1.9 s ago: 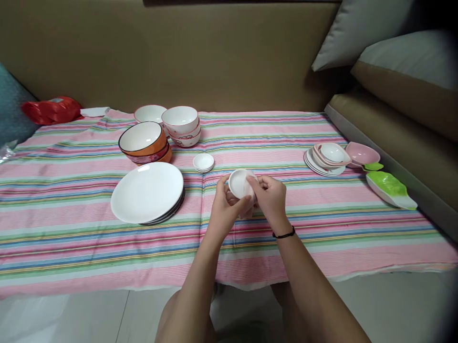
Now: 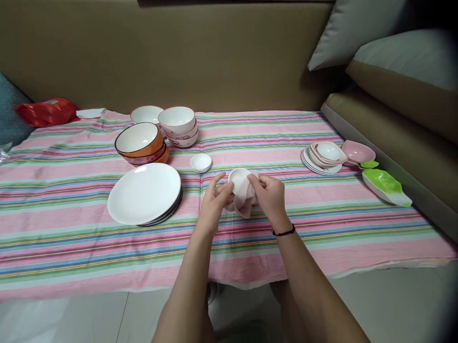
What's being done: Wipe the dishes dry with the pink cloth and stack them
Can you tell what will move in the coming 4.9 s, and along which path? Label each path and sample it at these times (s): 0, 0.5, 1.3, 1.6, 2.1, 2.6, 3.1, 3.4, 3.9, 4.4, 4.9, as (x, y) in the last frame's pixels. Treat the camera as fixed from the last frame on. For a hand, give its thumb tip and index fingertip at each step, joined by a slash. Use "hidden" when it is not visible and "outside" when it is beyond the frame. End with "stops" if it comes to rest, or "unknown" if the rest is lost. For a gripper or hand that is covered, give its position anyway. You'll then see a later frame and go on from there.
left hand: (234, 183)/(230, 175) (238, 184)/(235, 177) (233, 185)/(239, 179) (234, 182)/(238, 176) (235, 184)/(237, 176) (238, 185)/(238, 174) (237, 184)/(241, 172) (230, 179)/(237, 175) (235, 181)/(245, 183) (246, 188)/(242, 175) (232, 184)/(235, 173)
right hand: (249, 177)/(262, 192) (245, 179)/(255, 189) (240, 182)/(251, 192) (236, 189)/(251, 189) (245, 183)/(248, 187) (237, 184)/(249, 186) (242, 177)/(244, 183) (235, 189)/(237, 185) (242, 178)/(245, 183) (239, 182)/(244, 184) (246, 184)/(251, 185)

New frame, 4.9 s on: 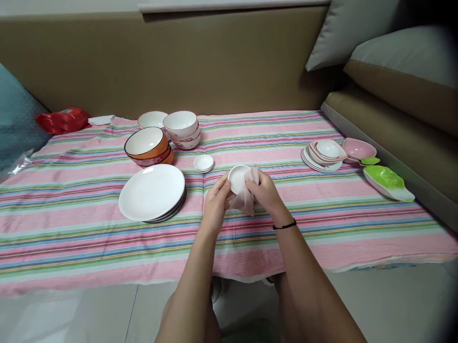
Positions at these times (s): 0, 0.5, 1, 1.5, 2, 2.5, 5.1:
small white dish: (240, 180) (238, 183) (238, 182) (237, 184) (231, 190) (228, 187) (246, 192)
pink cloth: (247, 194) (243, 190) (242, 191) (245, 188) (243, 187) (235, 187) (255, 198)
left hand: (232, 181)/(235, 171) (233, 183)/(237, 171) (232, 183)/(235, 172) (232, 184)/(234, 175) (224, 179)/(229, 182) (220, 177)/(232, 178) (251, 193)/(254, 173)
right hand: (246, 182)/(250, 182) (240, 173)/(246, 182) (232, 181)/(236, 179) (241, 173)/(257, 187) (235, 177)/(249, 191) (234, 174)/(222, 169) (253, 192)/(241, 177)

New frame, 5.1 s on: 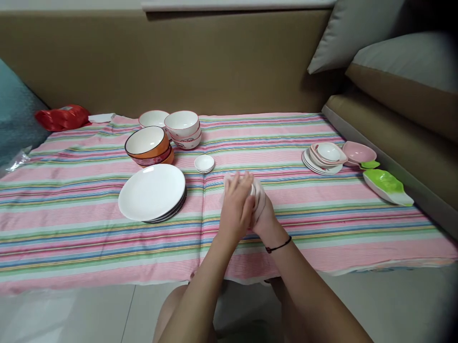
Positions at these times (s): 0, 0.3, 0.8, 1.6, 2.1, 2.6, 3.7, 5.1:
small white dish: (247, 193) (238, 192) (238, 183) (244, 183) (246, 185) (247, 187) (242, 184) (247, 183)
pink cloth: (256, 200) (245, 205) (249, 204) (249, 202) (251, 202) (253, 204) (251, 206) (243, 205)
left hand: (252, 195)/(255, 175) (225, 177)/(236, 193) (232, 182)/(231, 180) (241, 188)/(240, 179) (245, 189)/(243, 184) (241, 187)/(241, 188) (233, 184)/(233, 185) (231, 180)/(242, 191)
right hand: (254, 194)/(242, 178) (243, 184)/(245, 184) (251, 178)/(251, 170) (244, 185)/(253, 165) (248, 186)/(257, 165) (253, 195)/(259, 157) (255, 181)/(254, 167) (237, 193)/(247, 164)

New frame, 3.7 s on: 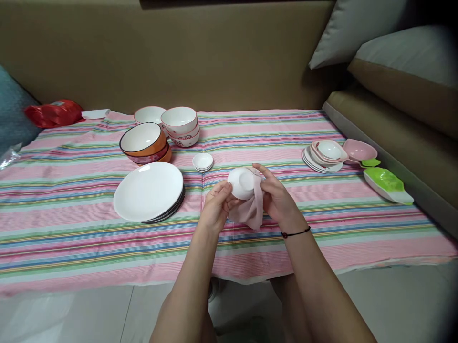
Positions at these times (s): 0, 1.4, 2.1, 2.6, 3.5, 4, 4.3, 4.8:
small white dish: (241, 183) (247, 183) (252, 190) (243, 188) (249, 188) (243, 189) (231, 187) (230, 185)
pink cloth: (251, 206) (243, 205) (247, 201) (250, 198) (250, 202) (243, 199) (234, 193) (238, 190)
left hand: (232, 183)/(233, 184) (231, 179)/(242, 191) (248, 187)/(244, 200) (235, 185)/(236, 189) (252, 193)/(251, 196) (242, 190)/(240, 194) (225, 184)/(226, 187) (222, 182)/(222, 186)
right hand: (255, 181)/(254, 166) (236, 193)/(247, 163) (256, 169)/(261, 184) (260, 172)/(261, 164) (259, 174)/(257, 160) (257, 170)/(249, 159) (244, 181)/(242, 178) (273, 168)/(273, 166)

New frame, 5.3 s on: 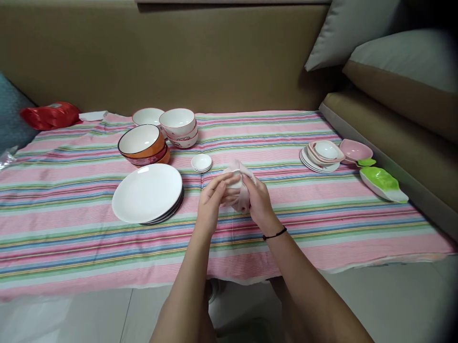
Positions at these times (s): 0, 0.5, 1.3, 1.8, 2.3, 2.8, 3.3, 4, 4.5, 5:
small white dish: (235, 185) (233, 188) (237, 186) (244, 184) (240, 181) (236, 194) (230, 188) (236, 186) (317, 157) (340, 147)
pink cloth: (238, 191) (239, 200) (239, 200) (237, 195) (244, 199) (238, 211) (237, 208) (237, 216) stops
left hand: (227, 181)/(232, 175) (230, 187)/(230, 179) (233, 190)/(233, 179) (225, 192)/(231, 192) (236, 194)/(234, 204) (226, 192)/(230, 194) (228, 189)/(227, 189) (236, 197)/(228, 182) (233, 189)/(230, 191) (233, 187)/(231, 193)
right hand: (244, 174)/(238, 177) (238, 178)/(236, 180) (236, 188)/(235, 186) (245, 177)/(248, 187) (246, 181)/(252, 188) (240, 189)/(236, 190) (239, 187)/(234, 180) (246, 183)/(248, 191) (319, 162)/(319, 168) (343, 150)/(343, 150)

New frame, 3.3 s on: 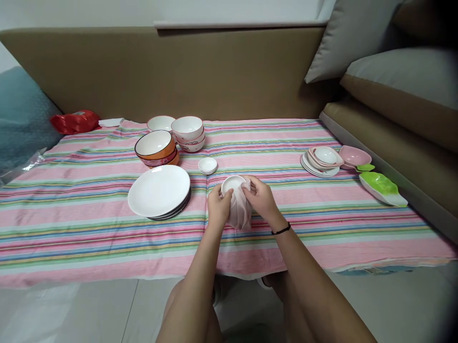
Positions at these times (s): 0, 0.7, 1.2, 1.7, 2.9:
small white dish: (234, 188) (240, 186) (315, 160) (338, 152) (323, 150)
left hand: (232, 188)/(231, 189) (239, 196)/(232, 182) (237, 188)/(233, 190) stops
right hand: (242, 187)/(238, 180) (248, 182)/(251, 191) (317, 165)/(317, 171) (342, 154)/(341, 155) (336, 150)/(334, 151)

